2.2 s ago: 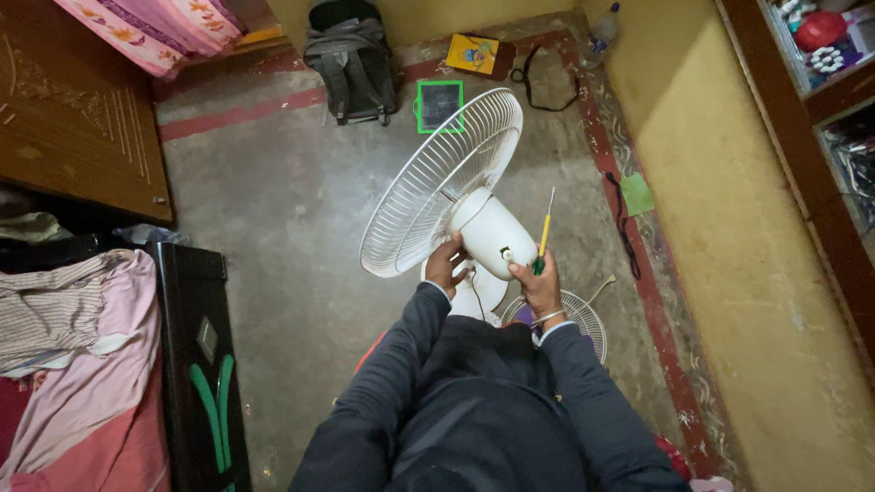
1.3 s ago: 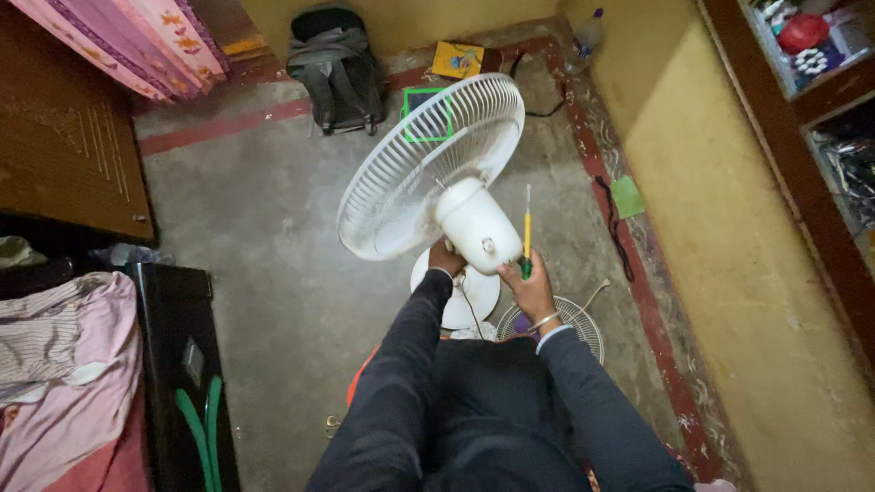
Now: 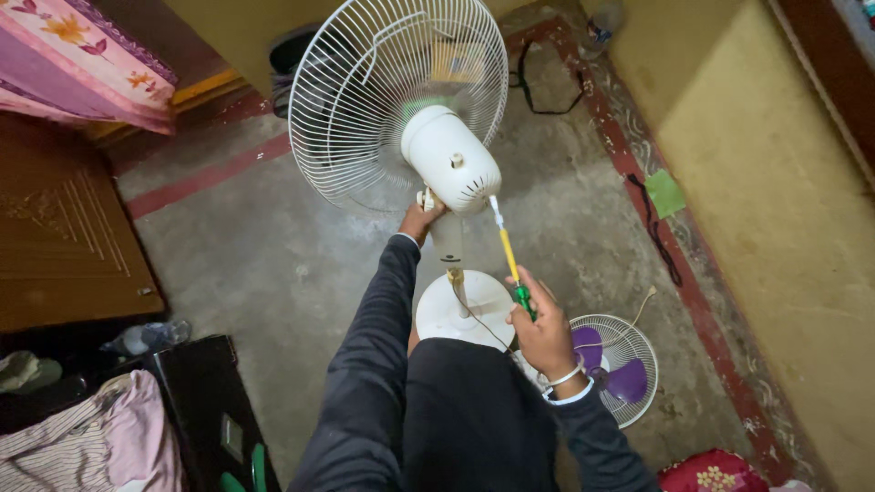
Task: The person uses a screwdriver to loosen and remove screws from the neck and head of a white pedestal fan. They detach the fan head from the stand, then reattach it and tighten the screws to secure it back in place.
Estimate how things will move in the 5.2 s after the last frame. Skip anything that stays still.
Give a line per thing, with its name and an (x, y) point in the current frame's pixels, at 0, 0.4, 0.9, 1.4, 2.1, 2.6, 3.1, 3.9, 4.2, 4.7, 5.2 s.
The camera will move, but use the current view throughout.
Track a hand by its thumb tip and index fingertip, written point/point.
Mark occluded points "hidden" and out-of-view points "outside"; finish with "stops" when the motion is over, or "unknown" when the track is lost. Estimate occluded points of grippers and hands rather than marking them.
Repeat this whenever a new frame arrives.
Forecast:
white pedestal fan: (439, 146) (428, 134) (451, 110) (481, 120) (565, 194) (557, 265) (587, 297) (589, 303) (588, 303) (588, 304) (575, 271)
yellow and green screwdriver: (510, 260) (490, 260) (501, 245) (521, 228) (548, 239) (573, 254) (618, 299) (624, 305) (622, 303) (624, 304) (603, 262)
left hand: (445, 201)/(446, 202) (432, 187)/(434, 197) (435, 160)/(442, 168) (451, 147)/(457, 159) (512, 201)/(520, 199) (535, 259)/(539, 254) (556, 282)/(559, 271) (557, 292)/(548, 291) (557, 292)/(551, 292) (556, 292)/(553, 294) (535, 266)/(536, 260)
right hand: (515, 308)/(518, 268) (504, 309)/(502, 273) (508, 287)/(511, 256) (523, 276)/(531, 245) (523, 285)/(524, 273) (525, 283)/(552, 268) (564, 317)/(599, 309) (575, 319)/(609, 320) (575, 316)/(608, 317) (574, 316)/(608, 319) (555, 293)/(583, 277)

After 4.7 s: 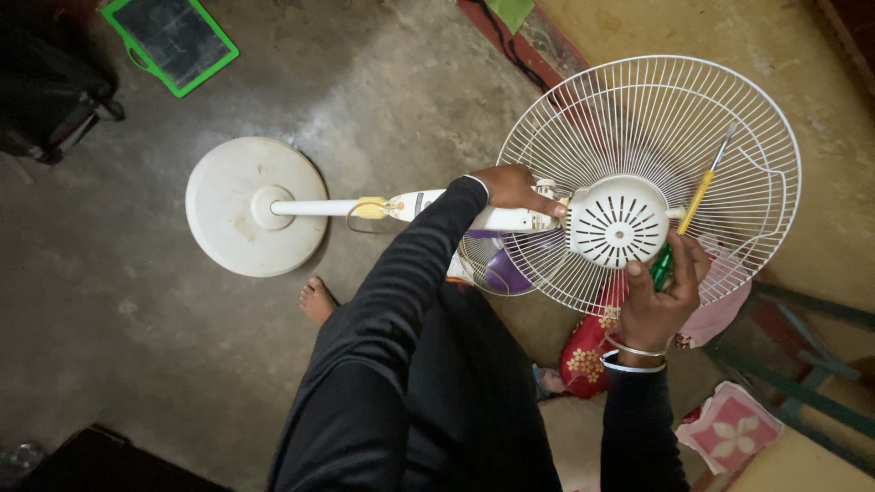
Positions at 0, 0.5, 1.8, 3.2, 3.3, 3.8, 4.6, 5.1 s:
white pedestal fan: (617, 216) (583, 178) (229, 111) (243, 172) (241, 177) (257, 178) stops
yellow and green screwdriver: (692, 209) (652, 164) (475, 303) (442, 258) (440, 263) (437, 259) (440, 277) (446, 287)
left hand: (561, 215)/(536, 205) (512, 190)/(492, 169) (263, 188)/(244, 174) (305, 244)/(327, 200) (300, 239)/(326, 198) (301, 233)/(325, 199) (309, 232)/(337, 201) (302, 235)/(320, 194)
right hand: (629, 258)/(666, 233) (588, 238)/(629, 200) (500, 341)/(494, 307) (480, 295)/(468, 268) (479, 293)/(467, 267) (477, 290)/(466, 266) (487, 313)/(479, 289) (497, 301)/(461, 297)

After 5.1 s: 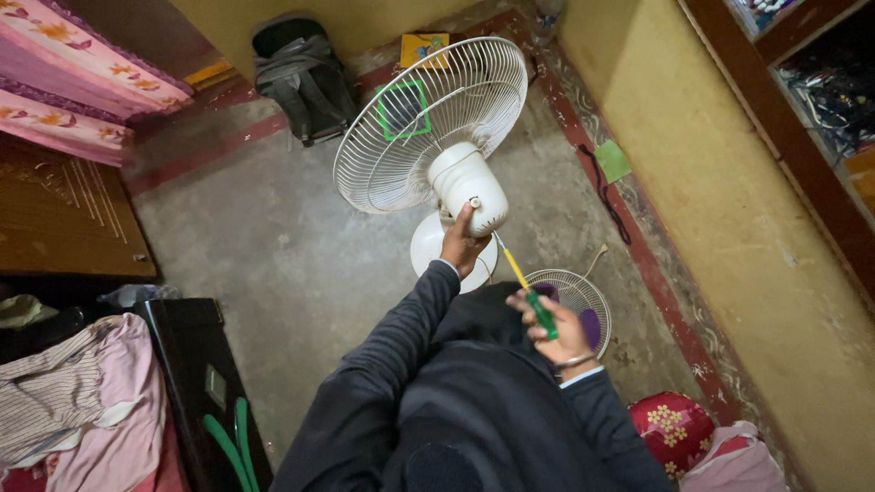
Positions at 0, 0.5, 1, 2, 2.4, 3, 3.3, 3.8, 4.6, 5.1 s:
yellow and green screwdriver: (520, 277) (520, 263) (519, 271) (529, 267) (532, 255) (540, 251) (541, 253) (536, 255) (541, 255) (531, 263)
left hand: (465, 206)/(477, 204) (464, 205)/(477, 208) (466, 205)/(478, 208) (465, 203)/(478, 210) (458, 195)/(465, 209) (472, 175)/(448, 183) (471, 169)/(447, 176) (469, 172)/(445, 176) (473, 173)/(443, 183) (474, 175)/(444, 183)
right hand: (547, 299)/(525, 292) (535, 296)/(539, 276) (542, 290)/(524, 291) (556, 290)/(537, 282) (548, 288)/(544, 273) (566, 276)/(560, 264) (570, 283)/(559, 265) (560, 281)/(552, 276) (556, 278)/(562, 262) (544, 292)/(549, 281)

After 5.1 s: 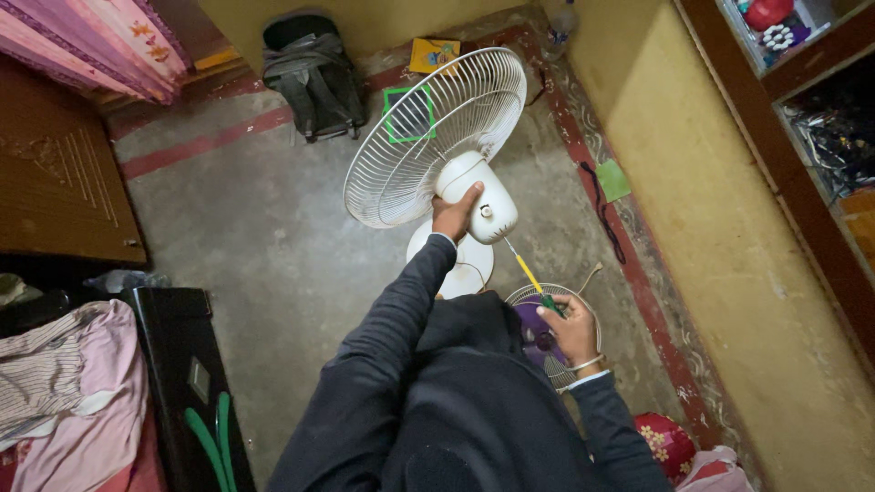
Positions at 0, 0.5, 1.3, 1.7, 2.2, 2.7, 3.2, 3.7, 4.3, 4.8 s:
white pedestal fan: (468, 183) (466, 182) (465, 181) (465, 184) (478, 185) stops
yellow and green screwdriver: (530, 277) (532, 281) (533, 273) (532, 275) (542, 272) (562, 261) (554, 271) (546, 277) (542, 285) (544, 289)
left hand: (479, 185)/(446, 190) (478, 186)/(444, 194) (477, 185)/(451, 184) (477, 189)/(454, 185) (480, 249)/(485, 251) (469, 245)/(474, 253) (465, 246)/(471, 248) (465, 248)/(470, 250) (454, 236)/(461, 240) (452, 202)/(451, 196)
right hand: (542, 307)/(547, 296) (555, 298)/(540, 309) (542, 297)/(548, 295) (545, 302)/(548, 289) (557, 307)/(555, 290) (575, 291)/(581, 274) (569, 305)/(575, 288) (559, 312)/(562, 295) (557, 318)/(560, 302) (557, 320)/(560, 302)

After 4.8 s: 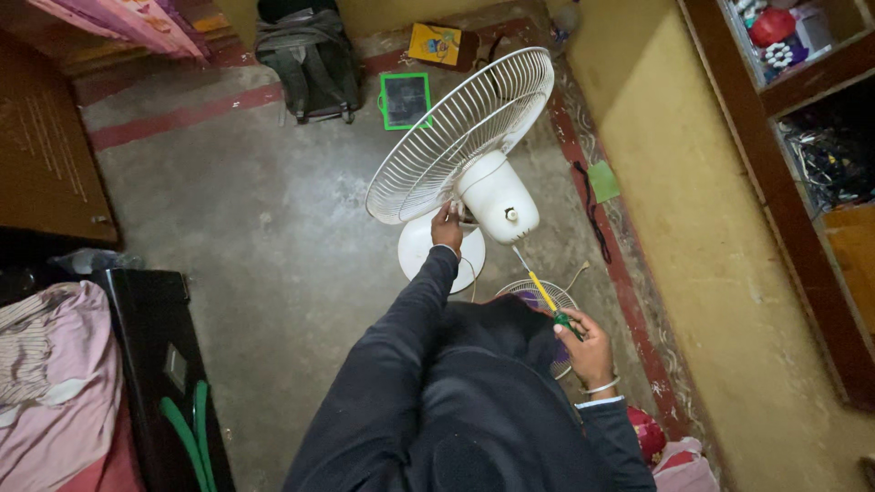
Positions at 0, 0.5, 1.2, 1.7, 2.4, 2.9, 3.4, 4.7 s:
yellow and green screwdriver: (545, 297) (540, 290) (561, 282) (567, 218) (545, 207) stops
right hand: (557, 329)/(561, 311) (552, 324)/(557, 306) (562, 316)/(572, 299) (527, 248)/(551, 229) (502, 237)/(534, 218) stops

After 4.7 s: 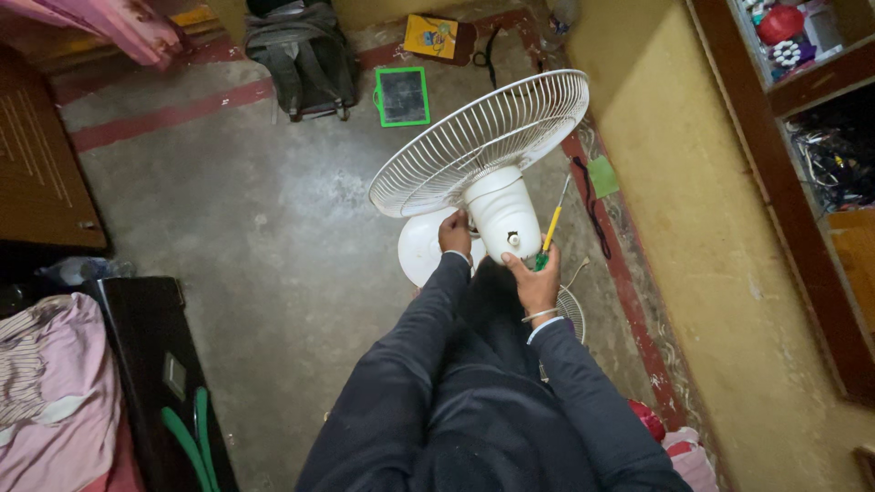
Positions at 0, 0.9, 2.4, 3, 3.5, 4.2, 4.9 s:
white pedestal fan: (498, 201) (498, 202) (486, 201) (485, 202) (502, 212) (494, 221) (488, 224)
yellow and green screwdriver: (552, 228) (552, 228) (541, 226) (549, 249) (474, 254) (476, 252) (509, 262)
left hand: (462, 208)/(466, 208) (463, 211)/(462, 213) (450, 204)/(450, 217) (446, 216)/(449, 213) (452, 236)/(460, 220) (465, 236)/(475, 214) (458, 250)/(460, 230)
right hand: (506, 255)/(541, 237) (506, 257)/(543, 238) (499, 255)/(537, 238) (510, 257)/(511, 258) (458, 252)/(471, 251) (451, 246)/(477, 245) (455, 251)/(472, 242)

